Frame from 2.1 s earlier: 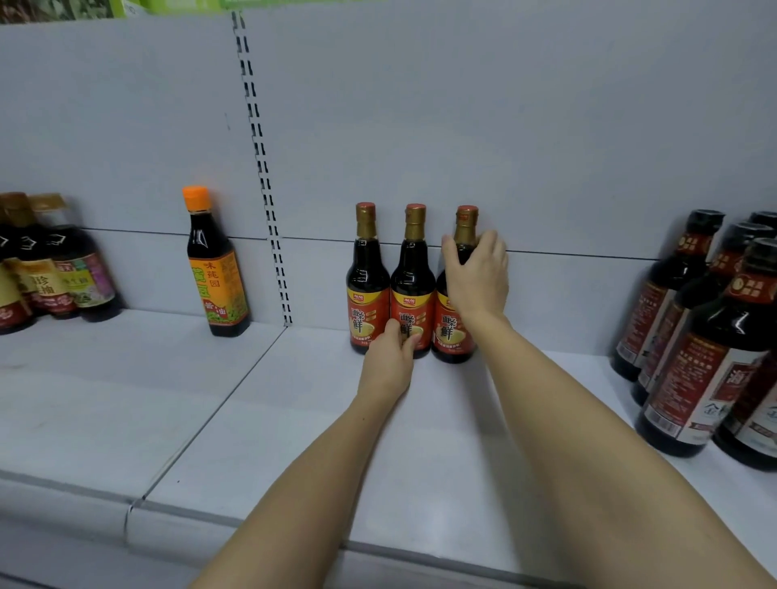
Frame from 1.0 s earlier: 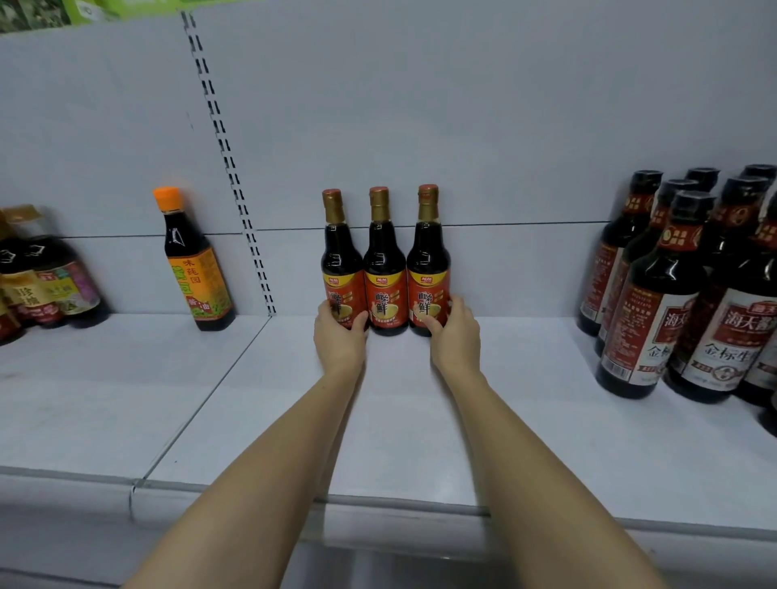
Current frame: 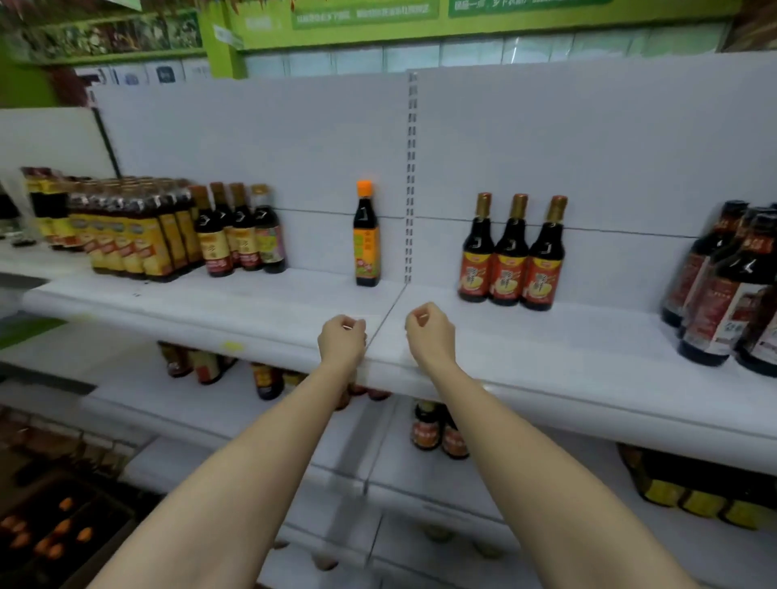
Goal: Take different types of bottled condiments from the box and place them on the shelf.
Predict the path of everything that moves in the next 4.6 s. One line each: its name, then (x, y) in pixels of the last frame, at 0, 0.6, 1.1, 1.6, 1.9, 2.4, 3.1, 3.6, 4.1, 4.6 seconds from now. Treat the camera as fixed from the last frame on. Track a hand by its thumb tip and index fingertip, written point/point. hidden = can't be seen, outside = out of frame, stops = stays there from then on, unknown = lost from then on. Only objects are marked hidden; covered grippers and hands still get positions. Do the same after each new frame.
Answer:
soy sauce bottle with orange cap: hidden (52, 558) (52, 558) (52, 558) (52, 558) (52, 558) (52, 558) (52, 558) (52, 557) (49, 579)
left hand: (359, 321)/(362, 333) (70, 523)/(79, 539) outside outside outside outside outside outside (7, 551)/(13, 552) (1, 579)/(5, 585)
right hand: (416, 319)/(411, 324) (126, 499)/(123, 512) outside outside outside outside outside outside (34, 553)/(55, 545) (32, 572)/(37, 573)

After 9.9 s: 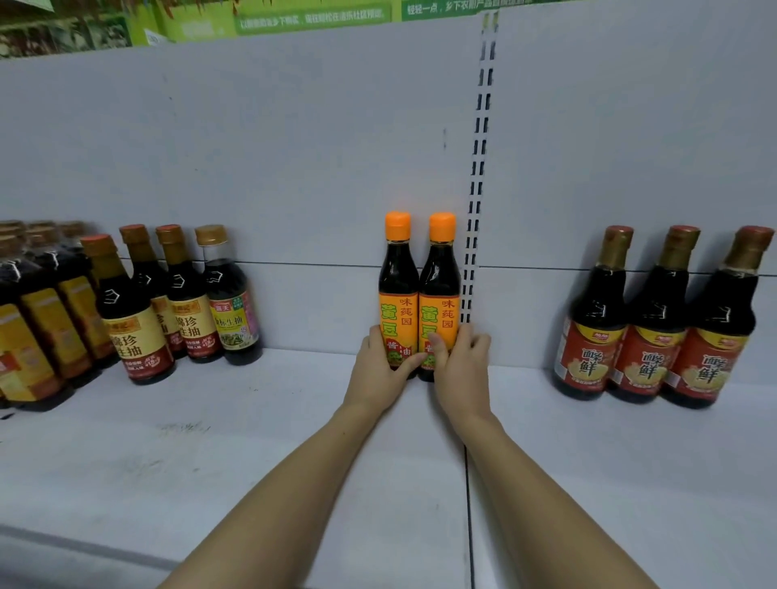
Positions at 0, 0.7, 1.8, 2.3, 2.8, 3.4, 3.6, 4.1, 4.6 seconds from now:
left hand: (425, 352)/(395, 334) (423, 353)/(394, 337) outside outside outside outside outside outside outside
right hand: (434, 333)/(447, 339) (432, 339)/(452, 329) outside outside outside outside outside outside outside

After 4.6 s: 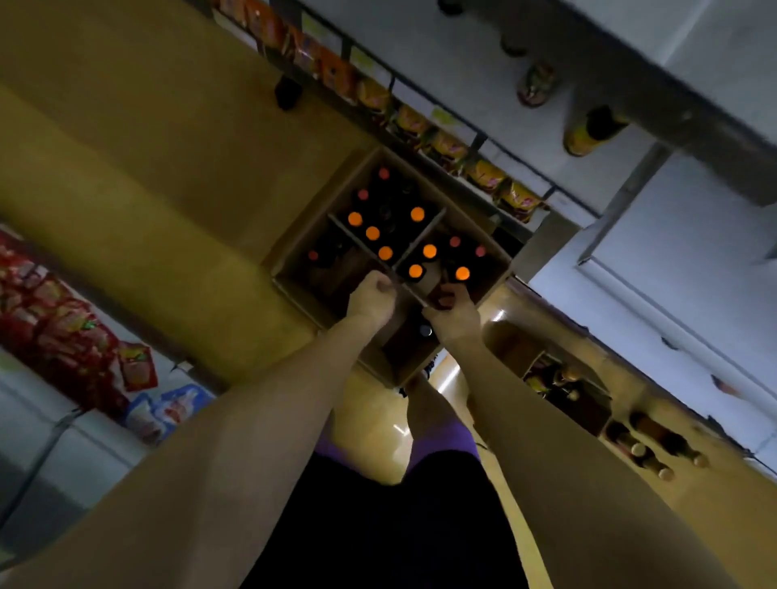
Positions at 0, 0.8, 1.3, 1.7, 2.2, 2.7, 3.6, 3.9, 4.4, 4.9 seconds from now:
soy sauce bottle with orange cap: (415, 272) (415, 272) (416, 285) (404, 268) (387, 11) hidden hidden hidden hidden hidden
left hand: (389, 290)/(396, 290) (387, 279)/(390, 268) (378, 289)/(379, 282) (376, 271)/(379, 247) (398, 192)/(487, 13) unknown
right hand: (426, 312)/(440, 291) (401, 279)/(410, 263) (405, 284)/(409, 280) (389, 266)/(394, 261) unknown

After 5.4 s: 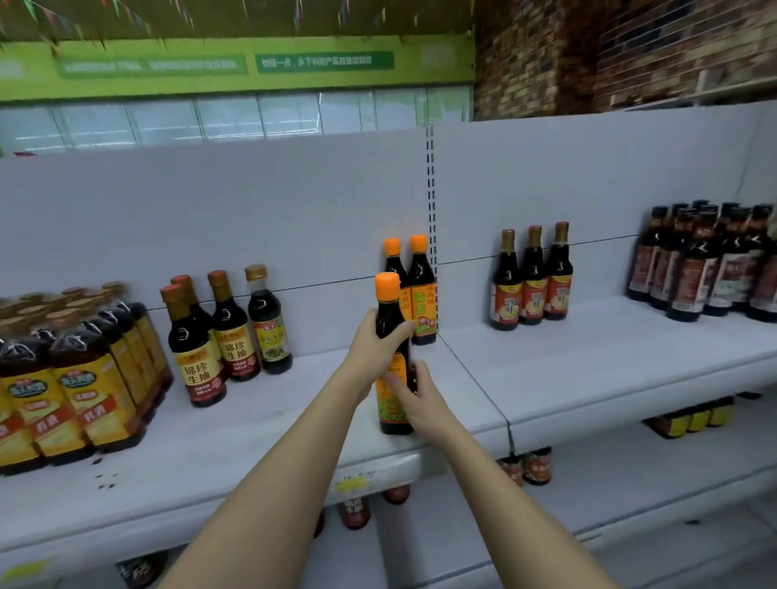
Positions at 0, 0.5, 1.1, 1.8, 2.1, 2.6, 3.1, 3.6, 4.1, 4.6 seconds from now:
soy sauce bottle with orange cap: (395, 267) (395, 267) (395, 267) (398, 297) (397, 297) (400, 296) (401, 295) (401, 297) (401, 297) hidden
soy sauce bottle with orange cap: (393, 359) (461, 338) (490, 299) (461, 286) (458, 286) (451, 286) (450, 285) (451, 288) (451, 288) hidden
left hand: (413, 321)/(403, 314) (468, 297)/(452, 300) (458, 330)/(457, 332) (418, 332)/(394, 333) (427, 330)/(400, 324) (426, 331)/(406, 322) (427, 328)/(403, 321) (411, 349)/(414, 362) (276, 507)/(297, 516) outside
right hand: (385, 370)/(394, 365) (445, 350)/(445, 346) (483, 307)/(476, 307) (456, 311)/(457, 309) (456, 314)/(463, 312) (454, 319)/(452, 316) (452, 323)/(456, 319) (451, 348)/(453, 352) (324, 474)/(333, 506) outside

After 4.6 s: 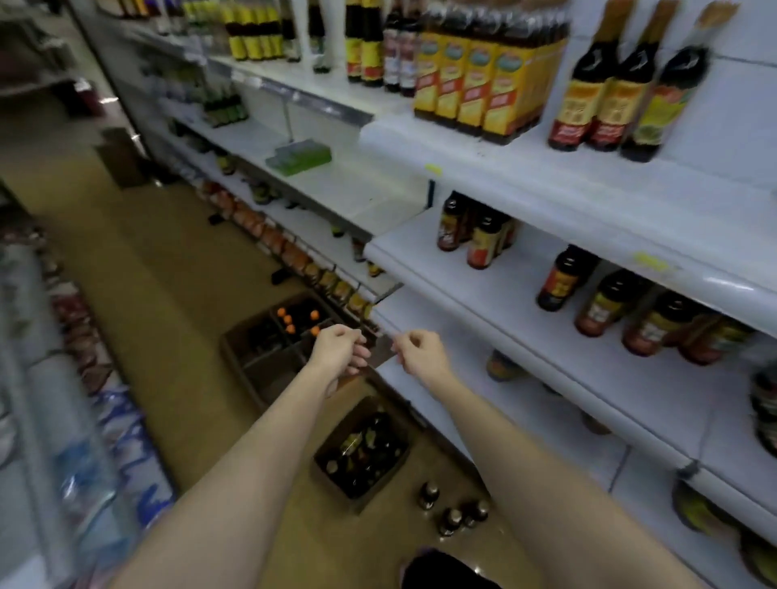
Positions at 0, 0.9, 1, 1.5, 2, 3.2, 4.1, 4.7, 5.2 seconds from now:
soy sauce bottle with orange cap: (322, 337) (322, 337) (322, 337) (322, 337) (322, 337) (326, 350) (285, 243) (300, 173) (382, 157)
left hand: (356, 332)/(364, 344) (252, 315)/(256, 320) (249, 309)/(253, 315) (244, 286)/(246, 293) (268, 282)/(270, 287) (310, 347)/(314, 354) (278, 264)/(297, 253) (307, 182)/(321, 169) (399, 131)/(410, 143)
right hand: (400, 336)/(398, 356) (298, 326)/(295, 330) (292, 317)/(289, 322) (270, 294)/(268, 299) (295, 293)/(292, 296) (327, 347)/(326, 351) (288, 238)/(287, 239) (314, 142)/(320, 166) (403, 156)/(395, 181)

